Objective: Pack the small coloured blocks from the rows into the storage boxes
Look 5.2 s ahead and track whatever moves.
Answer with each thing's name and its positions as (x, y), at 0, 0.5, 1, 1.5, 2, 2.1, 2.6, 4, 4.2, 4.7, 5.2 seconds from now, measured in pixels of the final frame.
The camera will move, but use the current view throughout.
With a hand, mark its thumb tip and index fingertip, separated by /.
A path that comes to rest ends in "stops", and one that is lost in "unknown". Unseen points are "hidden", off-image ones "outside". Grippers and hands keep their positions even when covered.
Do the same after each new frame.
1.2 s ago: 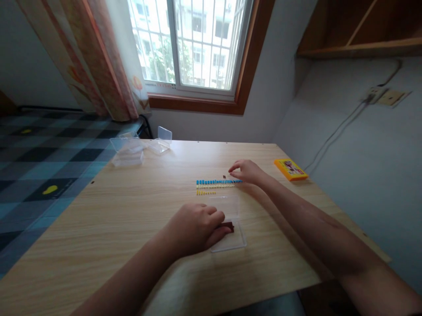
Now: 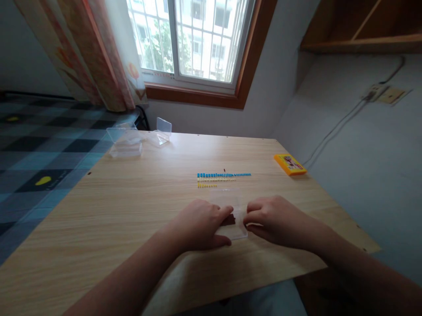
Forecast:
small brown block: (232, 202) (237, 230) (238, 228) (234, 219) (234, 219) (234, 219) (233, 219) hidden hidden hidden hidden
left hand: (226, 244)/(227, 222) (225, 244)/(225, 223) (225, 241)/(223, 223) (225, 243)/(224, 222) (226, 243)/(224, 222) (226, 243)/(224, 222) (226, 242)/(224, 221) (227, 246)/(227, 235) stops
right hand: (252, 225)/(252, 233) (245, 229)/(245, 235) (247, 232)/(253, 241) (245, 221)/(245, 226) (243, 220)/(245, 225) (242, 220)/(244, 225) (242, 221)/(246, 226) (242, 219)/(241, 224) (241, 218)/(243, 224) (241, 219)/(239, 223) (244, 216)/(244, 222)

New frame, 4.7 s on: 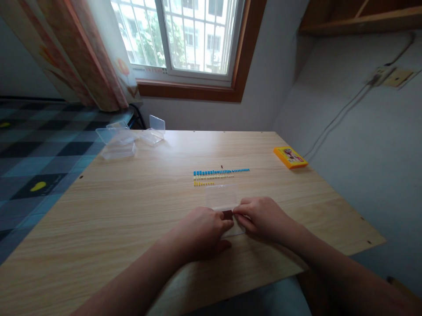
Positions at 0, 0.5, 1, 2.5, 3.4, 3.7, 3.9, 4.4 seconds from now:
small brown block: (222, 167) (222, 167) (222, 167) hidden (233, 231) (234, 230) (235, 225) (232, 217)
left hand: (226, 246)/(225, 234) (227, 242)/(224, 237) (235, 240)/(226, 230) (221, 244)/(221, 225) (221, 242)/(224, 221) stops
right hand: (239, 217)/(237, 221) (242, 214)/(242, 220) (229, 162)/(229, 163) (236, 228)/(242, 232) (243, 232)/(246, 237) (242, 239)/(243, 237) (242, 234)/(247, 231) (241, 228)/(240, 224)

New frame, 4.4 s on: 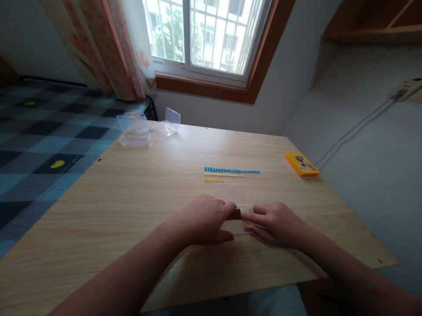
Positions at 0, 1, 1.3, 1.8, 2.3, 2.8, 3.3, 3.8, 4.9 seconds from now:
clear plastic box with brown blocks: (235, 215) (235, 211) (234, 202) (234, 203) (229, 202) (228, 202) (238, 198) (309, 166) (297, 157)
left hand: (229, 237)/(232, 218) (229, 233)/(233, 213) (226, 219)/(232, 209) (228, 223)/(224, 224) (220, 201)/(225, 193) (220, 202)/(224, 193) (210, 172)/(211, 172) (191, 159)/(193, 160) (188, 159)/(189, 162)
right hand: (249, 227)/(247, 223) (245, 179)/(236, 177) (246, 178)/(238, 183) (246, 196)/(241, 196) (237, 216)/(236, 211) (237, 218)/(235, 210) (245, 213)/(246, 201) (305, 172)/(311, 168) (294, 157)/(295, 154)

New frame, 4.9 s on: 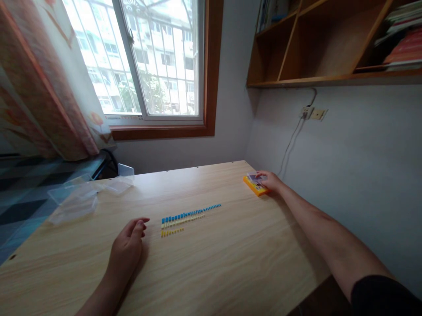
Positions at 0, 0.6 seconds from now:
right hand: (255, 179)/(255, 177) (261, 187)/(259, 173)

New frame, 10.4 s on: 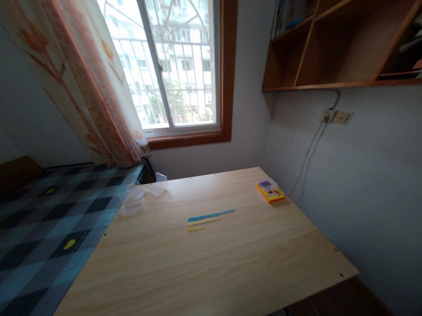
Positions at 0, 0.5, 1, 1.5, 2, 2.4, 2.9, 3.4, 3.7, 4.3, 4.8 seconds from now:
empty clear plastic box: (133, 204) (133, 204) (133, 204) (134, 204) (132, 210) (149, 228) (201, 268) (209, 269) (214, 267) (216, 261) (217, 263)
small blue block: (189, 220) (189, 220) (189, 220) (189, 220) (189, 220) (189, 220) (189, 220) (189, 220) (189, 220) (189, 220) (182, 225)

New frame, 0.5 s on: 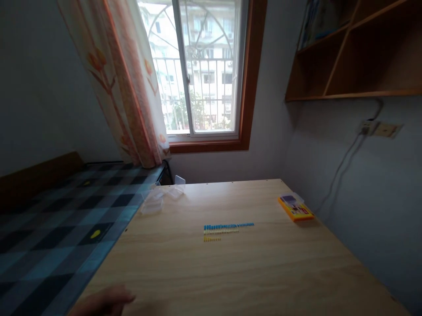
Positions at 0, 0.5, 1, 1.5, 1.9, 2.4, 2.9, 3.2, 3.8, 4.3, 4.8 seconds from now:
empty clear plastic box: (152, 204) (152, 204) (155, 202) (153, 207) (169, 228) (219, 282) (227, 285) (233, 284) (233, 278) stops
small blue block: (204, 227) (204, 227) (204, 227) (204, 227) (204, 227) (204, 227) (204, 227) (204, 227) (204, 227) (197, 230) (197, 232)

